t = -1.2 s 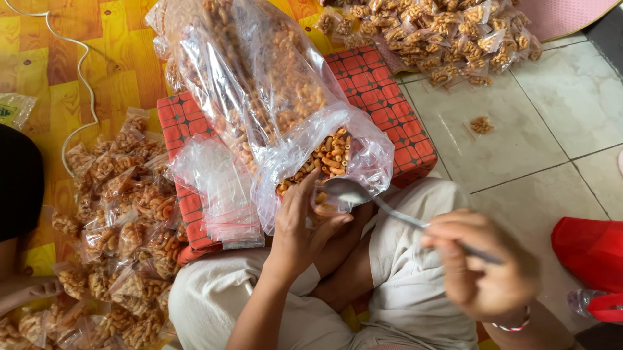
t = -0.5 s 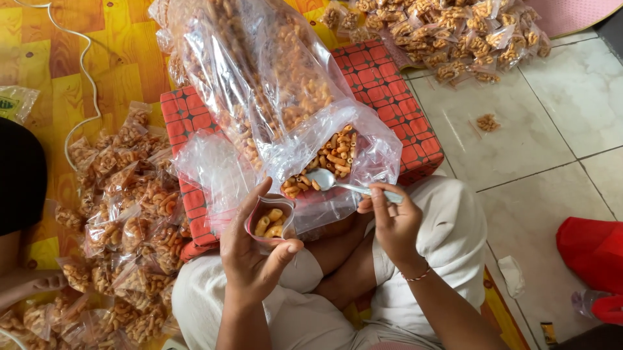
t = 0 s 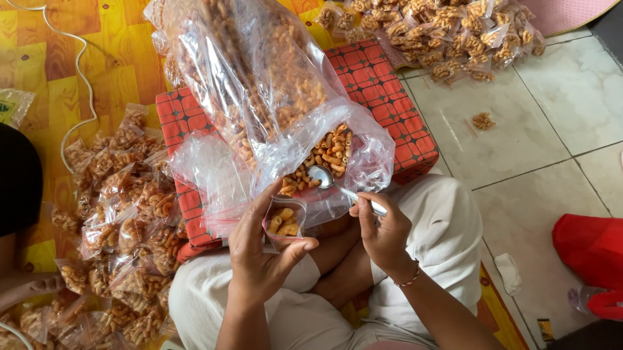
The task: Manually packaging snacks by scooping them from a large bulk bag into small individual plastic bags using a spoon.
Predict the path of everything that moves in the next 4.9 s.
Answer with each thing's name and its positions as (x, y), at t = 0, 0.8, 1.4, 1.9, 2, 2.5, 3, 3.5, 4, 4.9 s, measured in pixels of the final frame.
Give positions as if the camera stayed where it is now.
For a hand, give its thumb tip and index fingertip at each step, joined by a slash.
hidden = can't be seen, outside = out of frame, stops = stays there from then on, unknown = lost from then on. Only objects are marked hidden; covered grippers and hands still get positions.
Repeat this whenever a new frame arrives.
metal spoon: (347, 192) (406, 194) (403, 213) (407, 174) (411, 168) (358, 200) (342, 201) stops
small clear zip bag with snacks: (284, 220) (327, 206) (331, 212) (333, 218) (331, 217) (332, 215) (340, 221) (359, 228) (365, 232) (361, 260)
left hand: (321, 244)/(276, 182) (357, 215)/(321, 169) (339, 217)/(335, 194) (338, 209)/(338, 207) (335, 208)/(332, 205) (333, 207)/(336, 203) (324, 204)/(328, 199) (358, 226)/(357, 210) (361, 229)/(360, 217) (351, 260)/(361, 252)
right hand: (360, 203)/(361, 194) (441, 198)/(435, 190) (421, 224)/(424, 220) (446, 160)/(438, 162) (460, 157)/(450, 158) (357, 206)/(364, 194) (361, 236)/(367, 237) (384, 217)/(382, 217) (377, 227)/(378, 212) (375, 250)/(381, 249)

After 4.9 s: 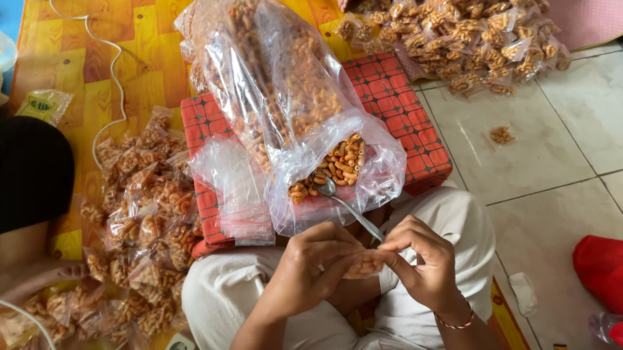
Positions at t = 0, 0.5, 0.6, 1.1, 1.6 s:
small clear zip bag with snacks: (362, 263) (238, 274) (189, 248) hidden hidden
left hand: (352, 263)/(362, 256) (212, 269)/(209, 269) (159, 251)/(158, 250) (242, 198)/(235, 199) (311, 209)/(310, 206)
right hand: (377, 255)/(383, 254) (396, 254)/(394, 254) (401, 247)/(398, 250) (377, 229)/(375, 228) (346, 246)/(345, 209)

